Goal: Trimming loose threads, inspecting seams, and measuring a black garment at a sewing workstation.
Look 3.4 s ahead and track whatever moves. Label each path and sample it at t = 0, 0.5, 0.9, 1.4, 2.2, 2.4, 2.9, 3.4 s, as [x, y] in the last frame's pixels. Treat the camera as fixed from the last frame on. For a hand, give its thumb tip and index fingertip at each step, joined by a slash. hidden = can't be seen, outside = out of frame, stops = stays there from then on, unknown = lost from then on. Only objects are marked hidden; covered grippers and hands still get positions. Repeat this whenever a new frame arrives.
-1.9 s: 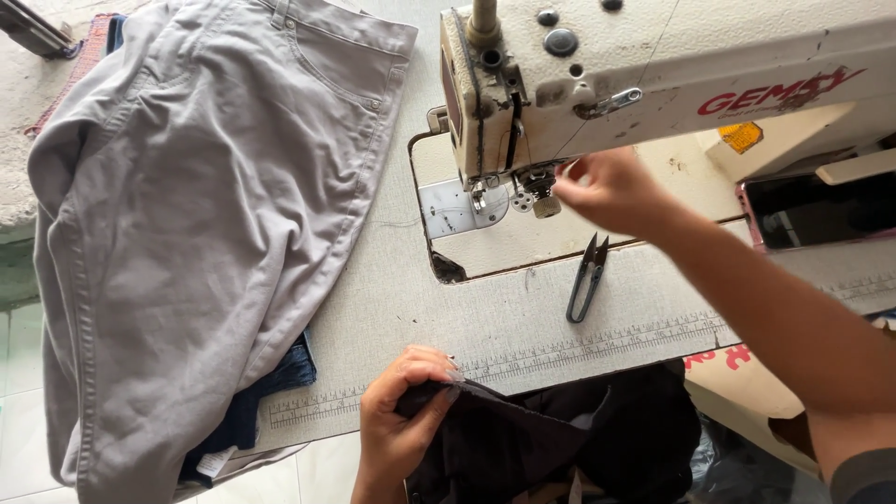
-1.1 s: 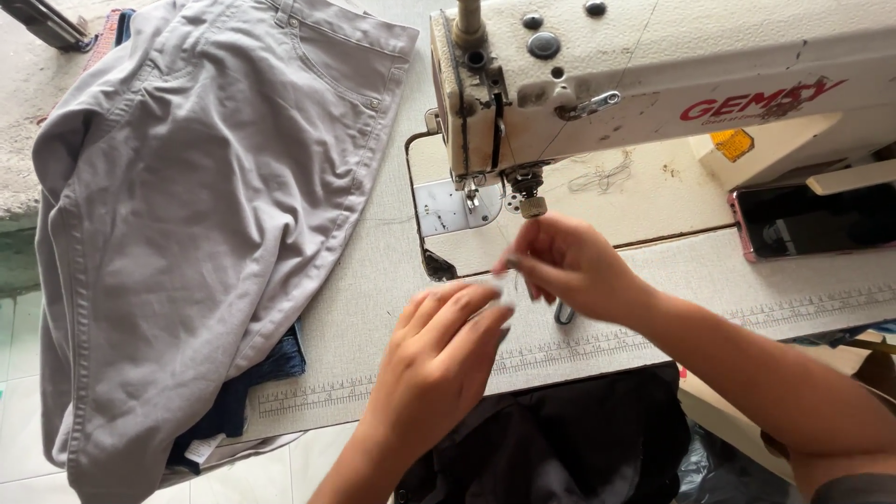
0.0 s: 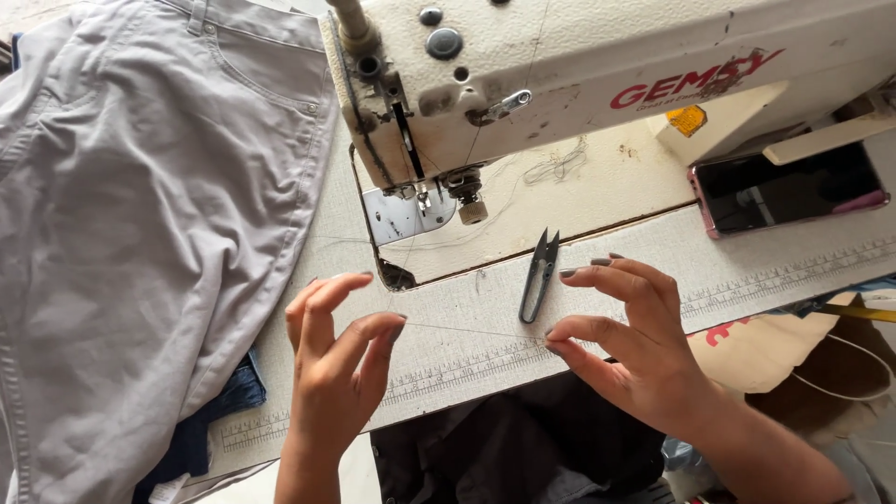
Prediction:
black thread snips: [539, 276] [539, 276] [576, 261] [580, 418] [567, 407] [573, 406] [576, 401] [575, 414]
thin sewing thread: [473, 330] [488, 325] [498, 322] [508, 318] [508, 316] [508, 319] [505, 316] [514, 306]
left hand: [390, 323]/[399, 326] [535, 299]/[523, 256] [562, 268]/[565, 262] [586, 426]/[588, 413] [580, 408]/[574, 401] [590, 402]/[580, 404] [589, 401]/[577, 399] [574, 399]/[573, 413]
right hand: [554, 343]/[553, 338] [565, 375]/[573, 362] [593, 422]/[595, 424] [610, 434]/[610, 440] [609, 425]/[607, 427] [606, 427]/[603, 429] [608, 425]/[604, 427] [623, 393]/[632, 382]

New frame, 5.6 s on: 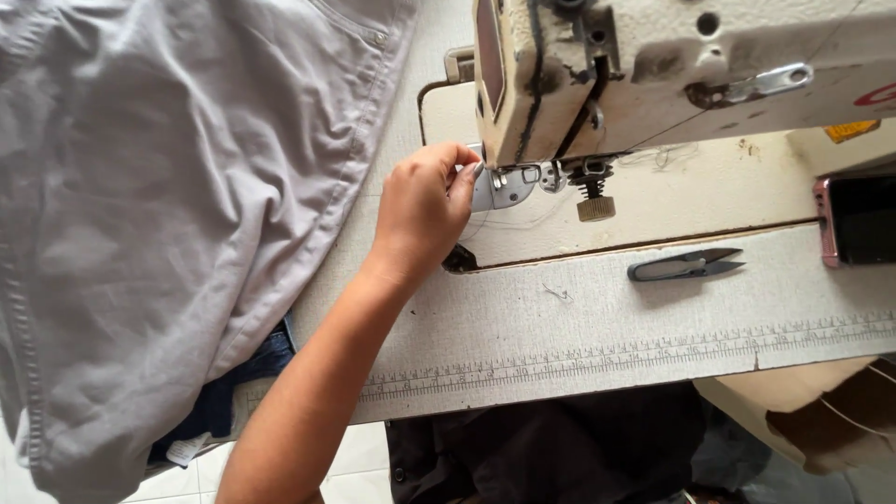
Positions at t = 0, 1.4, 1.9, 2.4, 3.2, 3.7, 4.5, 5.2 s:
thin sewing thread: [511, 213] [521, 223] [510, 222] [513, 222] [513, 221] [514, 222] [508, 225] [501, 302]
left hand: [467, 172]/[475, 167] [479, 179]/[476, 174] [479, 176]/[481, 176] [477, 175]/[484, 177] [480, 176]/[484, 174] [479, 175]/[484, 176] [458, 160]/[457, 123] [487, 198]/[470, 188]

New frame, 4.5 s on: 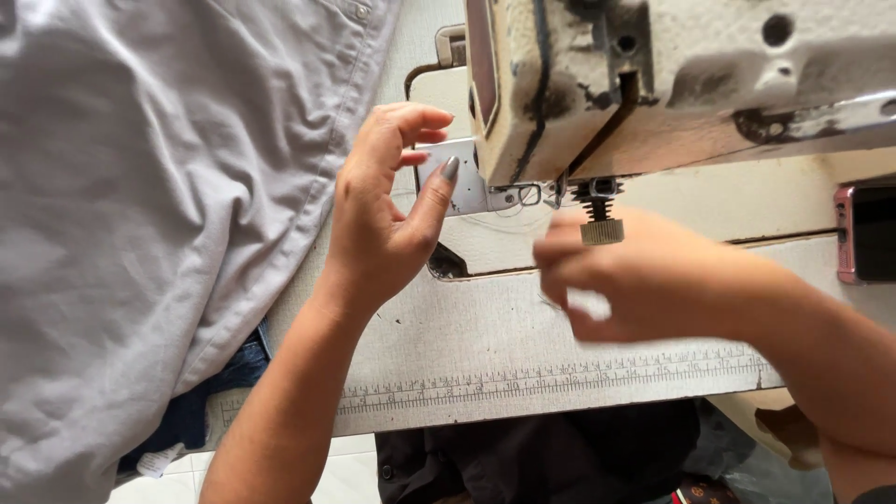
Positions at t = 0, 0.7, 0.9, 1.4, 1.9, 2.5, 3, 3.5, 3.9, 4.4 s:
black button-up shirt: [539, 455] [539, 455] [539, 455] [539, 455] [539, 455] [539, 455] [532, 464] [530, 480] [455, 487] outside
thin sewing thread: [504, 228] [498, 314] [479, 256] [391, 180] hidden hidden hidden hidden hidden hidden
left hand: [449, 167]/[448, 126] [482, 201]/[463, 190] [442, 165]/[430, 161] outside [350, 266]/[360, 215] [368, 277]/[398, 261] [414, 493]/[430, 461] [373, 454]/[376, 436] [269, 493]/[263, 463] outside
right hand: [569, 306]/[572, 310] outside [553, 314]/[525, 275] [598, 250]/[580, 205] [572, 388]/[525, 389] outside/[591, 481] [591, 500]/[591, 392] [668, 489]/[651, 477] outside outside

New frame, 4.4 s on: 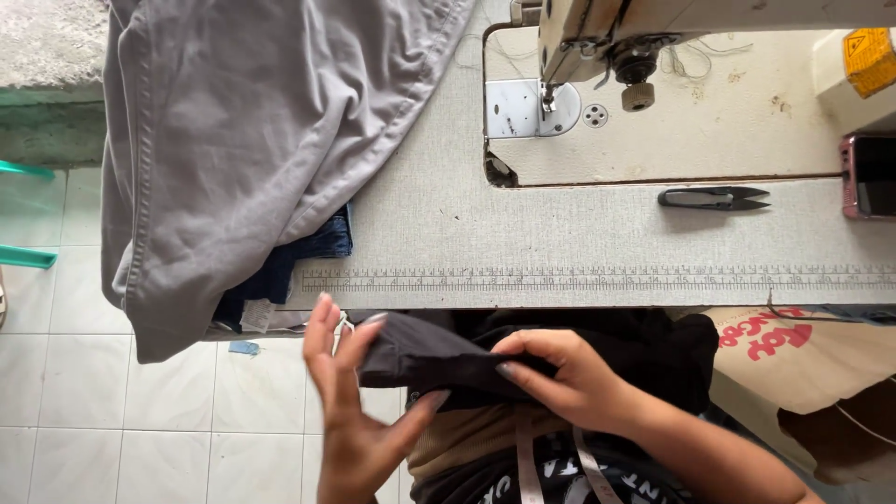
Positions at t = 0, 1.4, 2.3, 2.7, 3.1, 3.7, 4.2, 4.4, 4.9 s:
black button-up shirt: [490, 357] [373, 382] [444, 230] [454, 240] [474, 226] [483, 219] [463, 225] [444, 212] [445, 205]
left hand: [429, 389]/[372, 327] [48, 394]/[76, 349] [521, 114]/[512, 106] [525, 108]/[524, 97] [557, 75]/[536, 73] [555, 70]/[539, 74] [559, 151]/[556, 111] [585, 200]/[570, 138] [595, 216]/[575, 139]
right hand: [503, 369]/[491, 365] [409, 458]/[424, 477] [600, 337]/[584, 338] [529, 262]/[536, 154] [556, 249]/[561, 129] [557, 253]/[562, 137] [573, 262]/[568, 155] [596, 273]/[603, 193] unknown

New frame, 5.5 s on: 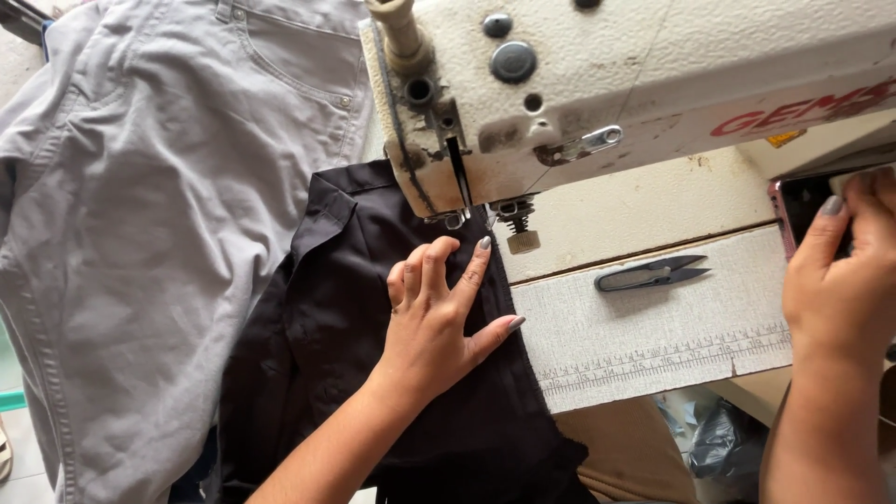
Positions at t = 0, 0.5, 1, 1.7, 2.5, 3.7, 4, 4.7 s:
black button-up shirt: [371, 350] [370, 352] [430, 377] [403, 348] [390, 350] [364, 322] [331, 332] [320, 325]
left hand: [516, 321]/[484, 248] [526, 328]/[489, 258] [416, 340]/[434, 288] [473, 382]/[461, 307] [444, 326]/[428, 256] [161, 163]/[152, 135] [470, 332]/[481, 276] [471, 361]/[458, 287]
right hand: [843, 201]/[850, 177] [862, 213]/outside [506, 351]/[488, 296] [521, 348]/[489, 294] [500, 307]/[470, 247] [514, 362]/[485, 285] [514, 364]/[485, 291] [525, 387]/[486, 291]

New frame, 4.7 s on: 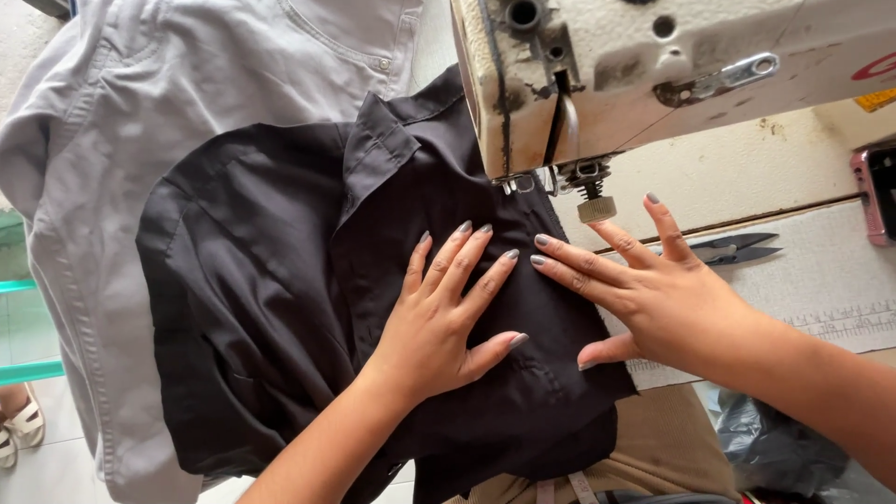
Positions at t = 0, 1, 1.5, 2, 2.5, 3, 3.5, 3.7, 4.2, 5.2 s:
black button-up shirt: [364, 294] [359, 288] [358, 276] [361, 284] [383, 305] [353, 303] [377, 287] [361, 286] [356, 298] [371, 288]
left hand: [524, 335]/[512, 256] [504, 287]/[495, 215] [493, 255]/[487, 186] [486, 236]/[476, 171] [271, 398]/[155, 418] outside [172, 234]/outside [199, 430]/[71, 472] outside [560, 349]/[547, 297]
right hand: [577, 364]/[542, 260] [566, 320]/[528, 216] [571, 297]/[533, 190] [558, 289]/[520, 196] [574, 348]/[542, 278] [581, 356]/[547, 279] [580, 358]/[557, 279] [576, 359]/[555, 282] [574, 363]/[553, 281] [584, 341]/[558, 280]

